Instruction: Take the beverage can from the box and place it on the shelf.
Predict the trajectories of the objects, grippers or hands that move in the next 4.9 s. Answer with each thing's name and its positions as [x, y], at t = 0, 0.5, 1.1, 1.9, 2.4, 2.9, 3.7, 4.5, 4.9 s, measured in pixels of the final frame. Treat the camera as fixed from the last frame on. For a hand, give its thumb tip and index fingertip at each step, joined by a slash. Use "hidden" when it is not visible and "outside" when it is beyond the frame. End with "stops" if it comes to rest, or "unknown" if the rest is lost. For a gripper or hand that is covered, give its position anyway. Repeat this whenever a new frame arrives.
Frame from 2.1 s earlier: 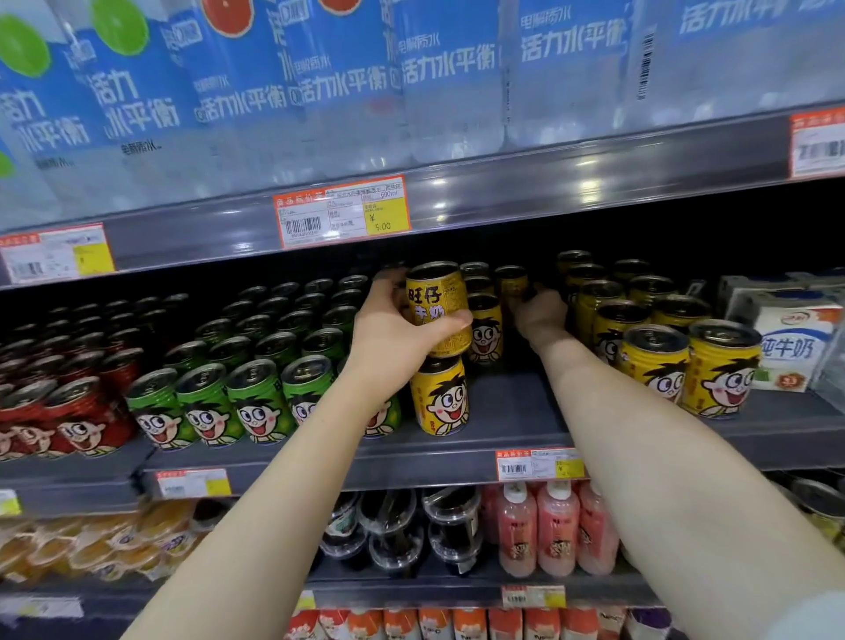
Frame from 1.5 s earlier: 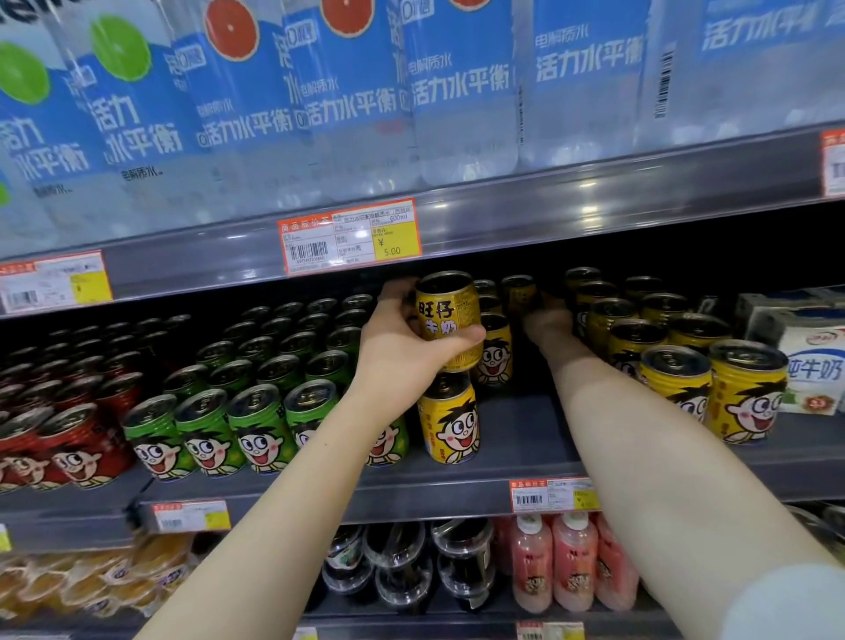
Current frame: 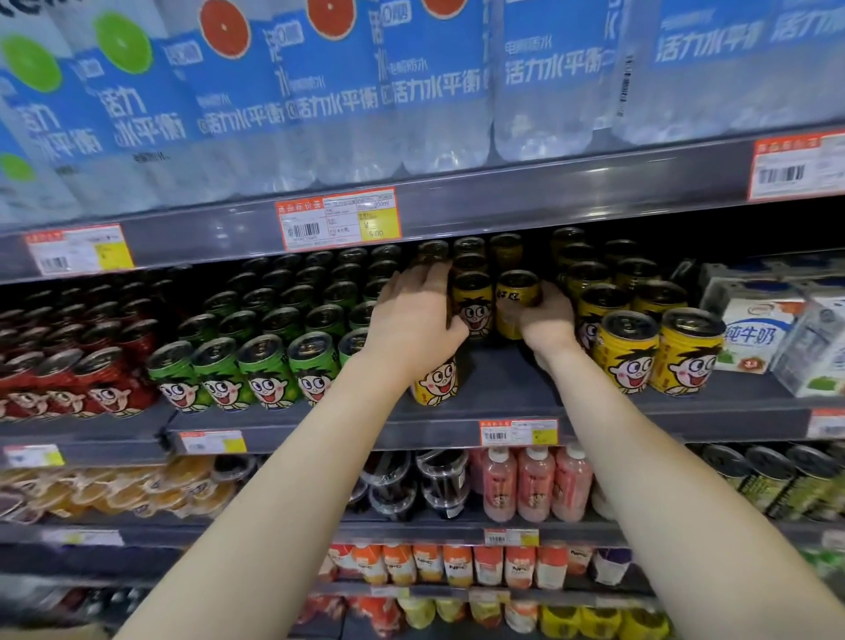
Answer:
yellow beverage can: [518, 302] [512, 282] [510, 275] [500, 283] stops
left hand: [459, 312]/[444, 258] [457, 293]/[445, 246] [455, 293]/[445, 252] [386, 471]/[386, 389] outside outside outside outside outside
right hand: [497, 303]/[523, 284] [500, 286]/[519, 273] [517, 301]/[521, 282] [432, 457]/[437, 391] outside outside outside outside outside

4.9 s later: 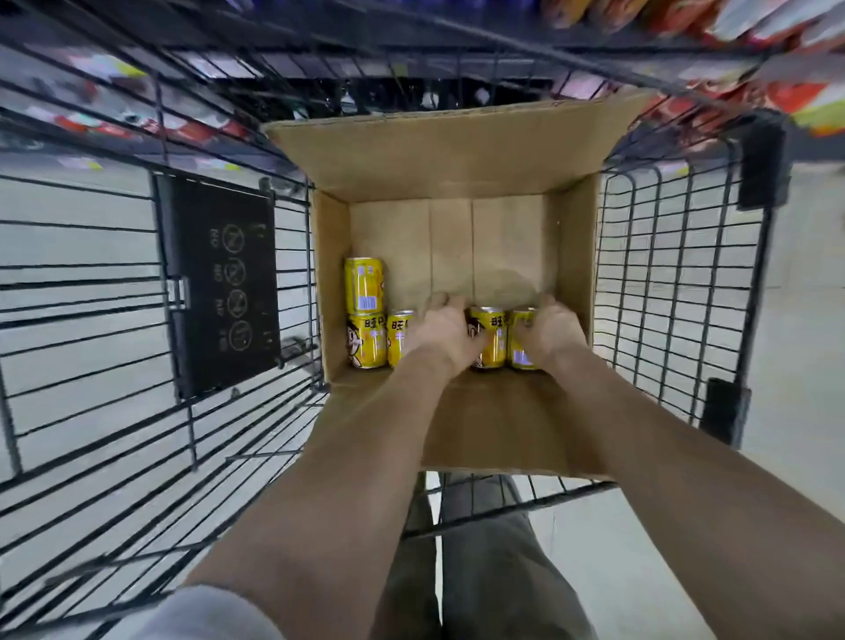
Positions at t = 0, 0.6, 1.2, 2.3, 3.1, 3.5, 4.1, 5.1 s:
yellow beverage can: [487, 337] [488, 333] [446, 246] hidden hidden hidden hidden hidden
yellow beverage can: [524, 338] [527, 333] [567, 245] hidden hidden hidden hidden hidden
left hand: [486, 331]/[464, 305] [513, 339]/[470, 313] [480, 268]/[424, 215] unknown
right hand: [526, 324]/[536, 311] [509, 327]/[543, 320] [532, 255]/[571, 214] unknown

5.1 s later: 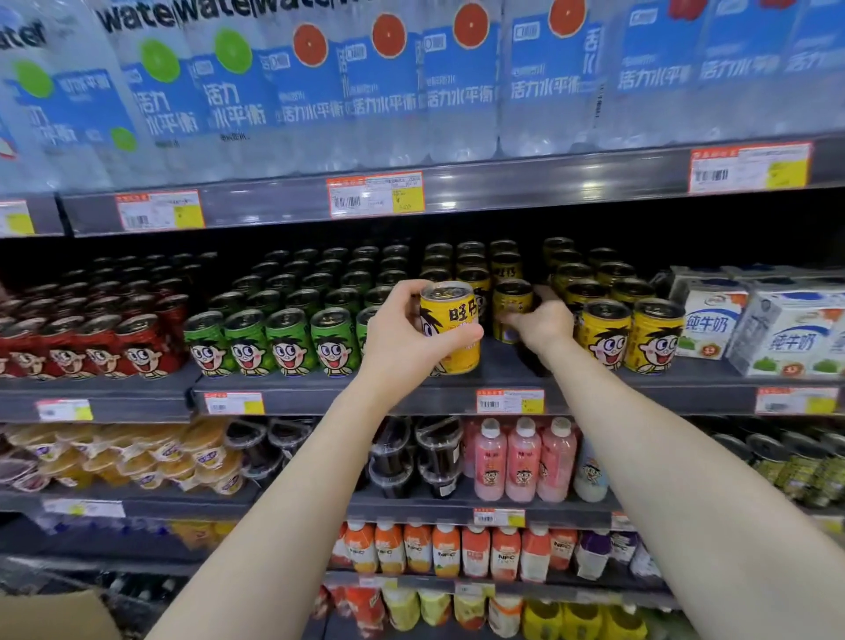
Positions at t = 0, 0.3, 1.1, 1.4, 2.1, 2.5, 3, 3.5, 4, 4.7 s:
yellow beverage can: [450, 326] [439, 326] [457, 303] [472, 299] [481, 322] [476, 314] [475, 311] [476, 312] [476, 312] hidden
yellow beverage can: [512, 310] [514, 299] [513, 285] [513, 286] [512, 288] [512, 288] [512, 288] [512, 288] [512, 288] hidden
left hand: [475, 334]/[440, 293] [465, 333]/[432, 288] [485, 313]/[449, 268] [500, 309]/[463, 261] [438, 315]/[420, 268] [434, 301]/[418, 263] [432, 298]/[420, 264] [400, 361]/[380, 304] [116, 568]/[79, 495] outside
right hand: [496, 312]/[527, 292] [498, 299]/[520, 285] [507, 290]/[510, 293] [464, 293]/[475, 279] [468, 322]/[486, 306] [460, 314]/[483, 299] [471, 319]/[493, 330] [475, 342]/[469, 298] [231, 499]/[225, 440] outside

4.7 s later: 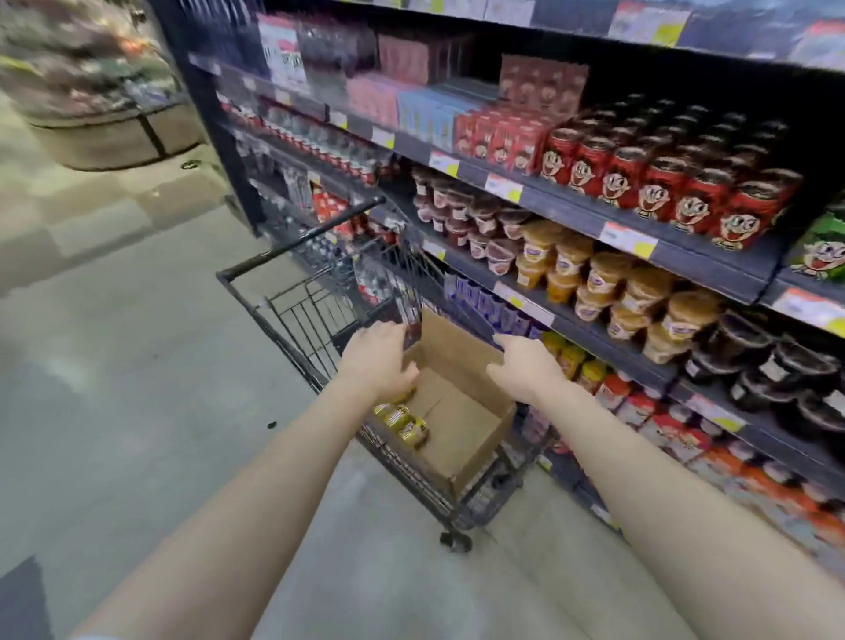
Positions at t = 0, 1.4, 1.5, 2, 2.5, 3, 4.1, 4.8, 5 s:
yellow beverage can: [399, 420] [399, 420] [399, 420] [406, 427] [438, 359] [531, 301] outside outside outside
yellow beverage can: [415, 431] [415, 431] [415, 431] [422, 434] [462, 381] [580, 350] outside outside outside
left hand: [417, 362]/[401, 335] [398, 415]/[393, 407] [398, 419]/[394, 409] [411, 433]/[400, 419] [443, 368]/[440, 353] [536, 319]/[547, 285] outside outside outside
right hand: [491, 362]/[491, 340] [411, 417]/[418, 431] [410, 419]/[415, 433] [416, 425]/[432, 433] [453, 375]/[472, 376] [558, 329]/[612, 345] outside outside outside

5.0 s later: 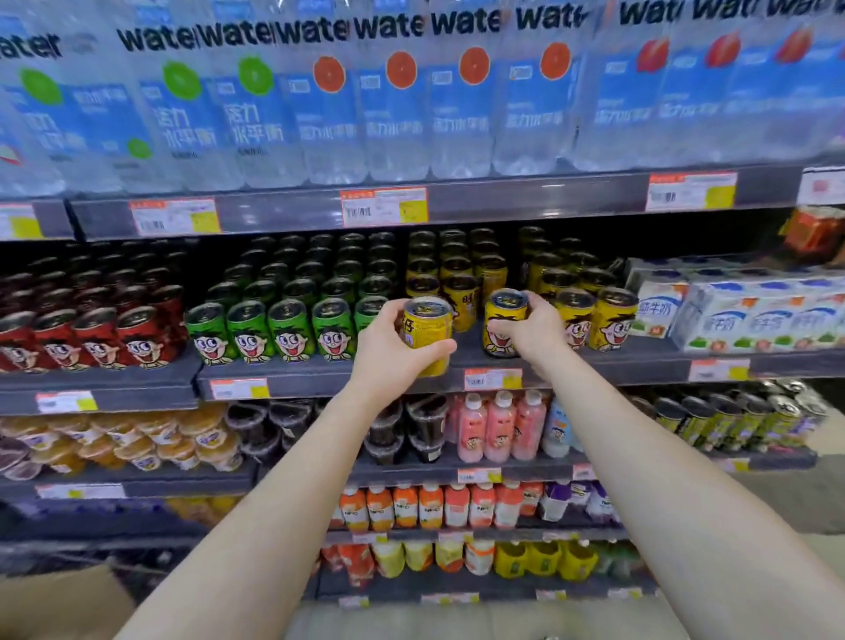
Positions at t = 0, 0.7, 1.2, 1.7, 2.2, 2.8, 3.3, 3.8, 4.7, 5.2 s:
yellow beverage can: [428, 335] [437, 337] [449, 336] [464, 323] [469, 324] [469, 324] [460, 324] stops
yellow beverage can: [504, 322] [498, 302] [499, 298] stops
left hand: [454, 345]/[419, 306] [462, 346]/[425, 311] [476, 345]/[437, 309] [481, 351]/[455, 304] [445, 334]/[422, 285] [427, 335]/[400, 284] [394, 397]/[381, 339] [176, 534]/[163, 461] outside outside
right hand: [489, 322]/[511, 299] [487, 304]/[507, 288] [492, 319]/[508, 310] [454, 334]/[462, 311] [456, 322]/[469, 303] [456, 326]/[476, 313] [444, 396]/[450, 362] [265, 542]/[280, 472] outside outside

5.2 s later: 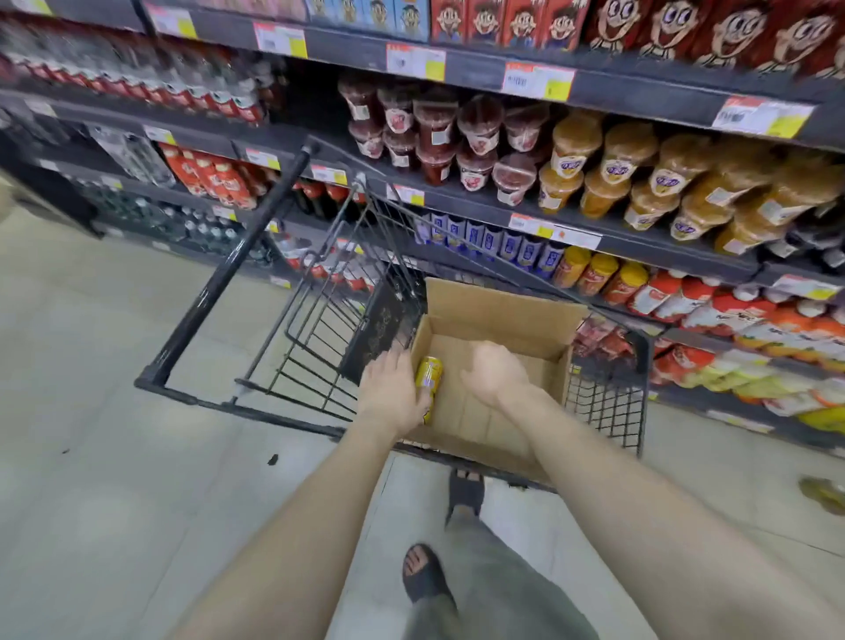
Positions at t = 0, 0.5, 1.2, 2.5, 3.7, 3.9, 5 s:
yellow beverage can: [425, 410] [427, 405] [430, 398] [627, 247] outside outside outside
yellow beverage can: [429, 375] [429, 375] [433, 368] [737, 272] outside outside outside
left hand: [424, 386]/[404, 358] [439, 388]/[424, 379] [432, 409]/[412, 391] [646, 271]/[635, 215] outside outside outside
right hand: [465, 371]/[473, 359] [443, 350]/[453, 358] [418, 362]/[435, 368] [705, 265]/[762, 261] outside outside outside

